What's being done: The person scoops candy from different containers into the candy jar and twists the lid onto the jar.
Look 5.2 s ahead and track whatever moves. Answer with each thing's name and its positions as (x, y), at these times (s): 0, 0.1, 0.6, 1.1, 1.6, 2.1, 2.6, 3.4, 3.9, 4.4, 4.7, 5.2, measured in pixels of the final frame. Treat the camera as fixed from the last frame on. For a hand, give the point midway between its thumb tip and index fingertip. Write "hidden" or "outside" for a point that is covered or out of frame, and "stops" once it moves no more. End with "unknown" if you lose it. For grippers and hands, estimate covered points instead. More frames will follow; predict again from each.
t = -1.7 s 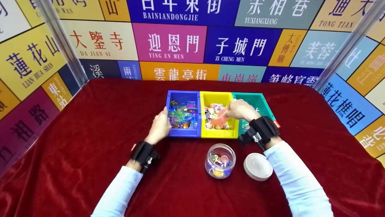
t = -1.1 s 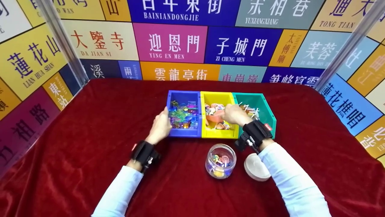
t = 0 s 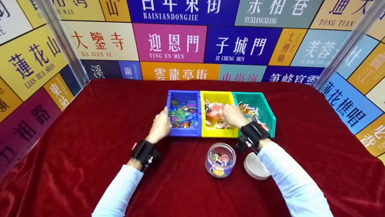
pink plastic scoop: (215, 111) (215, 111) (214, 110) (215, 110) (215, 108) (216, 110) (214, 114) (217, 110) (219, 106) (225, 105) (231, 112) (235, 129)
left hand: (171, 110) (171, 110) (171, 110) (171, 110) (171, 110) (171, 110) (171, 110) (171, 110) (172, 110) (176, 104) (185, 105) (211, 128)
right hand: (228, 112) (228, 113) (226, 112) (224, 115) (224, 112) (225, 115) (225, 115) (226, 117) (229, 109) (239, 111) (246, 117) (255, 131)

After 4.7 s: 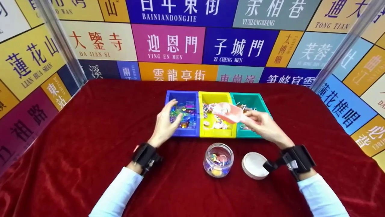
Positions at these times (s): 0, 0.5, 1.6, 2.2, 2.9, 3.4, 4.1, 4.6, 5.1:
pink plastic scoop: (229, 113) (233, 129) (236, 148) (236, 147) (233, 140) (207, 120) (189, 118) stops
left hand: (184, 105) (210, 128) (221, 153) (220, 154) (213, 142) (178, 108) (171, 111) stops
right hand: (244, 118) (253, 131) (256, 144) (252, 144) (250, 136) (223, 119) (199, 113) (190, 113) (196, 111)

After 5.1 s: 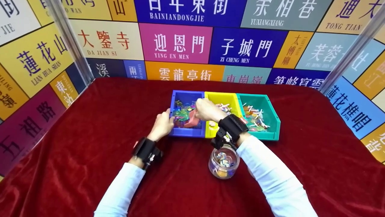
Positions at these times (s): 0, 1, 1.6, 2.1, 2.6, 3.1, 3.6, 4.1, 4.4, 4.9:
pink plastic scoop: (192, 119) (185, 113) (183, 110) (184, 109) (188, 105) (193, 102) (203, 98) (220, 112) (230, 128) (241, 144)
left hand: (177, 110) (176, 110) (176, 111) (177, 111) (177, 112) (176, 110) (181, 102) (199, 110) (212, 121) (225, 140)
right hand: (202, 111) (195, 114) (191, 109) (194, 113) unknown

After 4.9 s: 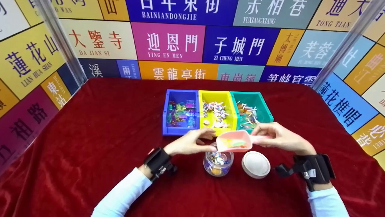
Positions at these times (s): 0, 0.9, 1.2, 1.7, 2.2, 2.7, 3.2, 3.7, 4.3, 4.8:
pink plastic scoop: (235, 141) (235, 145) (234, 146) (235, 146) (236, 145) (234, 139) (228, 115) (219, 117) (213, 117) (213, 115)
left hand: (219, 138) (223, 152) (223, 152) (222, 153) (222, 153) (221, 146) (192, 111) (170, 106) stops
right hand: (256, 138) (255, 142) (254, 143) (252, 144) (254, 143) (253, 135) (244, 115) (232, 115) (227, 113) (225, 110)

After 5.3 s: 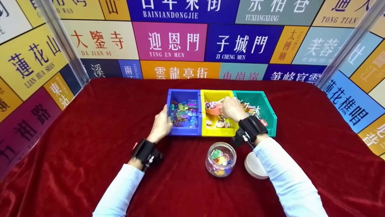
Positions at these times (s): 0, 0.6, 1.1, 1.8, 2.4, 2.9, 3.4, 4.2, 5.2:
pink plastic scoop: (215, 109) (217, 106) (216, 106) (218, 117) (214, 113) (214, 112) (215, 110) (215, 106) (220, 100)
right hand: (229, 106) (228, 104) (226, 106) (233, 107) (227, 114) (226, 114) (225, 115) (223, 108) (232, 108)

